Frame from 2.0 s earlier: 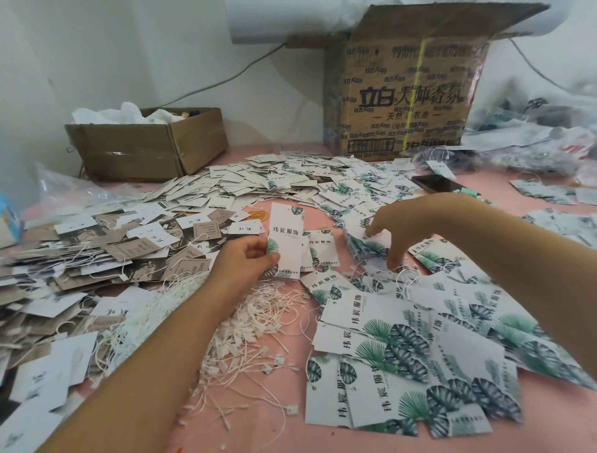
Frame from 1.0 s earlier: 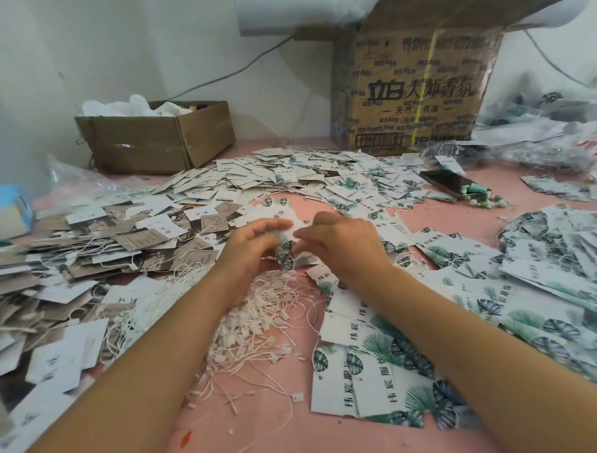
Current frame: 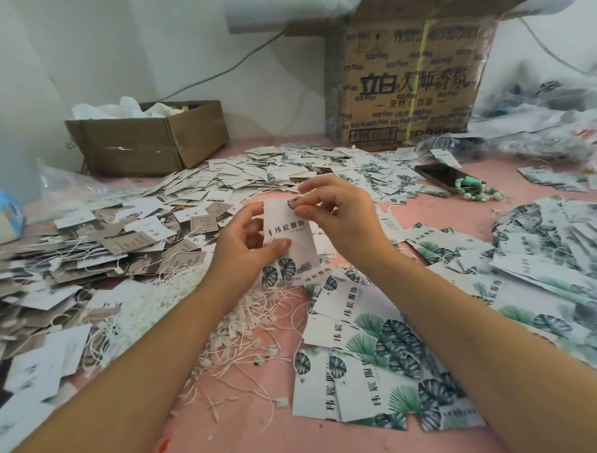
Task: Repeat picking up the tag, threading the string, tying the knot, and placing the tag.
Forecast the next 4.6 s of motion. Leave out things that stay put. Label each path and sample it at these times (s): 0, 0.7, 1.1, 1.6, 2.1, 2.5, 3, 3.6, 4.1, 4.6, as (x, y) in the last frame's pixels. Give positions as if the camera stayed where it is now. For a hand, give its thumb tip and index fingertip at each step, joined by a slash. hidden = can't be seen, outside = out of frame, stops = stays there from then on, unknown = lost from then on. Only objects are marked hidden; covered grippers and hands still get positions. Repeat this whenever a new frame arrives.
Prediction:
white leaf-print tag: (288, 242) (289, 236) (289, 236) (287, 236) (286, 247) (262, 238) (265, 244) (295, 252) stops
white string: (295, 199) (298, 200) (298, 198) (290, 202) (279, 210) (273, 194) (277, 192) (292, 216) (290, 210) (289, 216)
left hand: (290, 244)/(278, 206) (293, 232)/(290, 195) (294, 232)/(292, 193) (283, 209)/(292, 204) (279, 209)/(278, 212) (218, 200)/(217, 200) (255, 200)/(249, 184) (288, 214)/(291, 207) (286, 209)/(289, 205) (290, 216)/(286, 212)
right hand: (294, 211)/(290, 205) (300, 199)/(296, 203) (298, 199)/(296, 204) (290, 203)/(289, 209) (279, 210)/(277, 210) (303, 197)/(308, 210) (312, 199)/(314, 187) (288, 208)/(283, 202) (291, 199)/(279, 193) (285, 211)/(284, 210)

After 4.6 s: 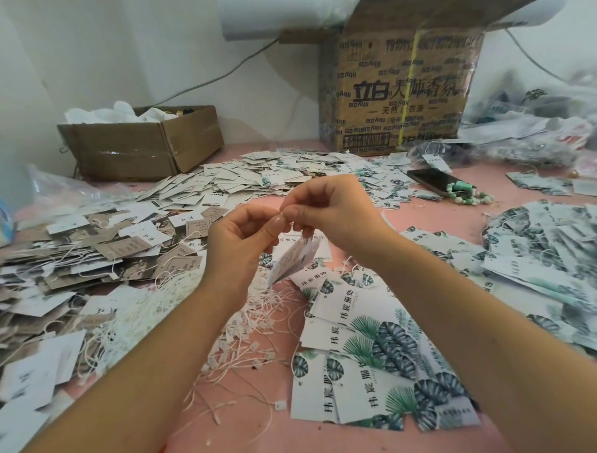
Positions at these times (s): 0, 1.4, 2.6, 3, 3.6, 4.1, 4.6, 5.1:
white leaf-print tag: (293, 259) (271, 233) (361, 329) stops
white string: (285, 220) (282, 197) hidden hidden hidden hidden hidden hidden
white string: hidden hidden hidden (271, 285) (286, 255) (288, 239) (348, 190) (310, 231)
left hand: (287, 221)/(282, 216) (272, 213)/(261, 199) (275, 288)/(283, 288) (273, 279)/(281, 276) (287, 256)/(285, 258) (290, 249)/(289, 249) (268, 232)/(276, 246) (264, 232)/(261, 228)
right hand: (282, 215)/(281, 214) (290, 211)/(286, 219) (327, 268)/(332, 274) (316, 262)/(323, 267) (287, 243)/(294, 243) (281, 228)/(289, 233) (362, 170)/(347, 176) (305, 221)/(304, 228)

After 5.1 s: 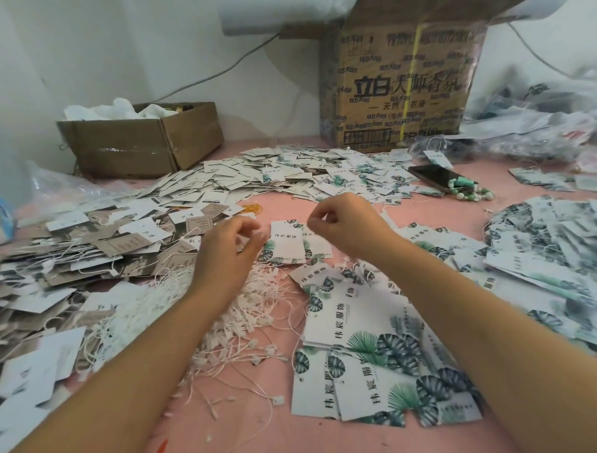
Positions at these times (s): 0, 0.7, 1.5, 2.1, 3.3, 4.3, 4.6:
white leaf-print tag: (285, 243) (286, 243) (286, 243) (282, 241) (260, 218) (288, 239) (281, 243)
white string: (311, 227) hidden hidden hidden hidden (315, 210) (297, 221)
left hand: (264, 228)/(262, 224) (272, 251)/(262, 258) (258, 241)/(259, 266) (254, 233)/(250, 262) (247, 210)/(272, 218) (283, 231)/(291, 249) (272, 220)/(280, 228)
right hand: (306, 217)/(305, 224) (369, 254)/(362, 218) (357, 234)/(359, 234) (355, 218)/(366, 227) (290, 248)/(280, 230) (294, 214)/(305, 226) (288, 222)/(299, 233)

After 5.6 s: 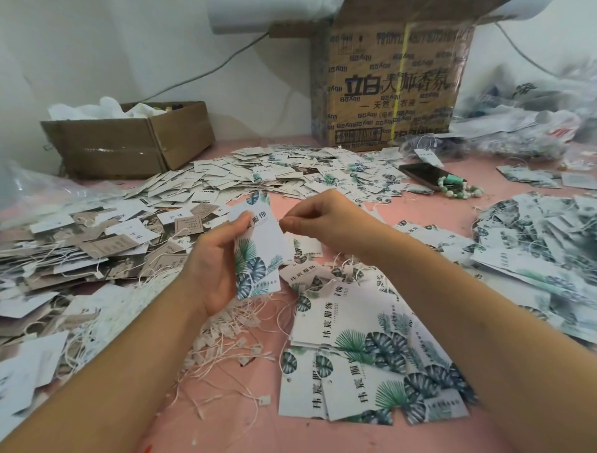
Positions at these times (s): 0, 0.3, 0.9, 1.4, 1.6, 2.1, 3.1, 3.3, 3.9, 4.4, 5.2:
white leaf-print tag: (258, 246) (265, 239) (278, 250) (277, 251) (279, 253) (290, 257) (247, 236) (242, 234) (279, 257) (281, 271) (279, 268)
white string: (282, 224) (284, 198) (281, 203) (277, 209) (278, 211) (271, 212) (269, 208) (268, 192) (284, 191) (282, 208) (282, 208)
left hand: (255, 218)/(275, 217) (262, 213)/(274, 213) (281, 223)/(279, 204) (284, 224)/(286, 212) (288, 222)/(290, 212) (261, 216)/(272, 211) (215, 194)/(216, 191) (210, 193)/(210, 184) (270, 198)/(270, 191) (283, 201)/(280, 194) (285, 207)/(285, 199)
right hand: (279, 223)/(281, 235) (283, 202)/(283, 202) (278, 198)/(275, 195) (272, 201)/(273, 200) (277, 202)/(279, 202) (272, 205)/(273, 202) (319, 201)/(314, 204) (318, 193)/(320, 199) (292, 178)/(298, 182) (277, 195)/(281, 200) (277, 202)/(270, 191)

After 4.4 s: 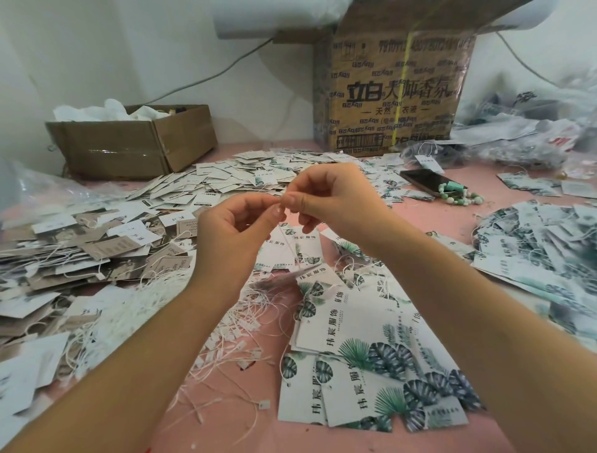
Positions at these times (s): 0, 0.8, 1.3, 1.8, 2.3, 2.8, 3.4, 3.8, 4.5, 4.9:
white leaf-print tag: (283, 276) (281, 273) (280, 273) (284, 271) (282, 275) (274, 226) (298, 214) (353, 314) stops
white string: (285, 213) (285, 213) (286, 213) (278, 199) (285, 213) (304, 188) hidden hidden hidden hidden
white string: hidden hidden hidden hidden hidden hidden hidden hidden (276, 283) (281, 240)
left hand: (285, 206)/(283, 199) (287, 212)/(287, 204) (286, 212)/(288, 207) (276, 199)/(276, 198) (286, 204)/(282, 204) (285, 228)/(280, 213) (276, 214)/(283, 223) (280, 278)/(276, 276) (281, 276)/(277, 276) (278, 234)/(279, 240)
right hand: (280, 200)/(284, 205) (279, 207)/(273, 196) (281, 209)/(280, 203) (281, 200)/(275, 195) (282, 196)/(280, 200) (317, 190)/(304, 189) (302, 189)/(313, 205) (331, 281)/(346, 278) (301, 248)/(322, 264) (277, 240)/(281, 234)

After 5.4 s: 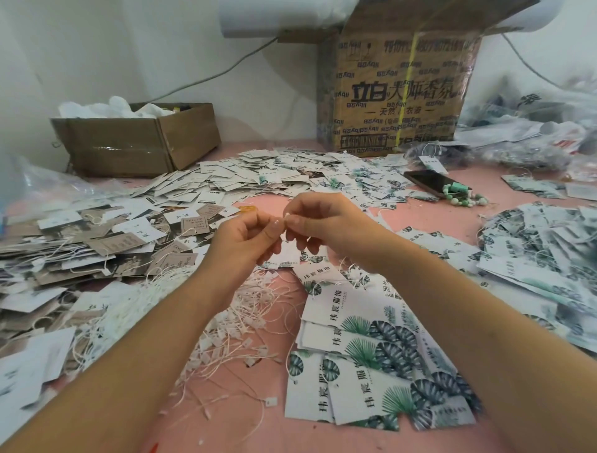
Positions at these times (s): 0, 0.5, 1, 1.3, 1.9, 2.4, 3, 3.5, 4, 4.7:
white leaf-print tag: (283, 253) (283, 253) (283, 253) (283, 253) (288, 242) (287, 242) (287, 258) (293, 257) (305, 254) (324, 247)
white string: (284, 222) (356, 179) (338, 216) hidden hidden hidden hidden hidden hidden hidden
left hand: (284, 222)/(286, 230) (277, 228)/(279, 241) (275, 225)/(269, 230) (277, 256)/(258, 227) (286, 261)/(267, 243) (272, 268)/(269, 242) (268, 251)/(262, 243) (302, 272)/(272, 257) (278, 270)/(254, 280) (303, 274)/(279, 265)
right hand: (284, 222)/(285, 227) (351, 177)/(371, 181) (331, 209)/(339, 215) (338, 243)/(375, 237) (350, 235)/(373, 232) (352, 241)/(377, 237) (347, 250)/(379, 239) stops

